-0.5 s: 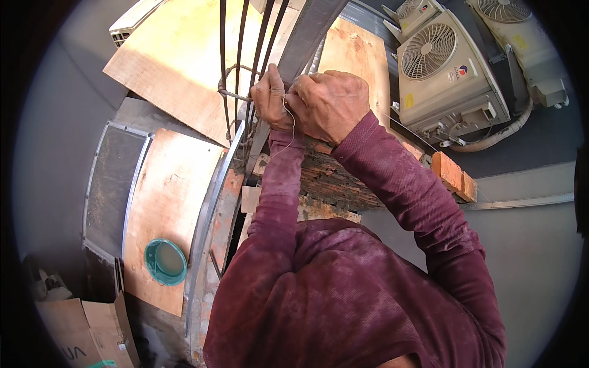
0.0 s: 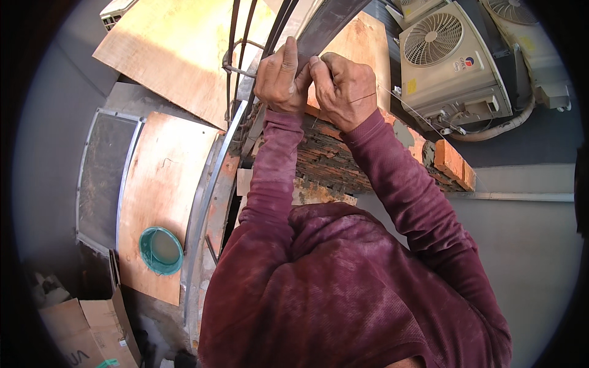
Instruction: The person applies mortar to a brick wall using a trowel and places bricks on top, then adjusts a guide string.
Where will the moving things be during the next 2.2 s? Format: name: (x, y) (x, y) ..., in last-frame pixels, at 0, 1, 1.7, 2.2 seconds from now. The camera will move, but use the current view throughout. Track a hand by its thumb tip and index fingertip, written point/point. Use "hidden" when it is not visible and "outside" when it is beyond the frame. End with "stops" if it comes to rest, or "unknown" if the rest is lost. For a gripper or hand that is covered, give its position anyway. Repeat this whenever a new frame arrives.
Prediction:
thin white guide string: (354, 98) (296, 78) (336, 73) (309, 111)
left hand: (316, 59)/(293, 38) (304, 64)/(287, 41) (280, 74)/(272, 66) (268, 81)/(255, 63)
right hand: (312, 63)/(319, 75) (317, 76)/(324, 76) (307, 61)/(290, 68) (296, 184)/(288, 191)

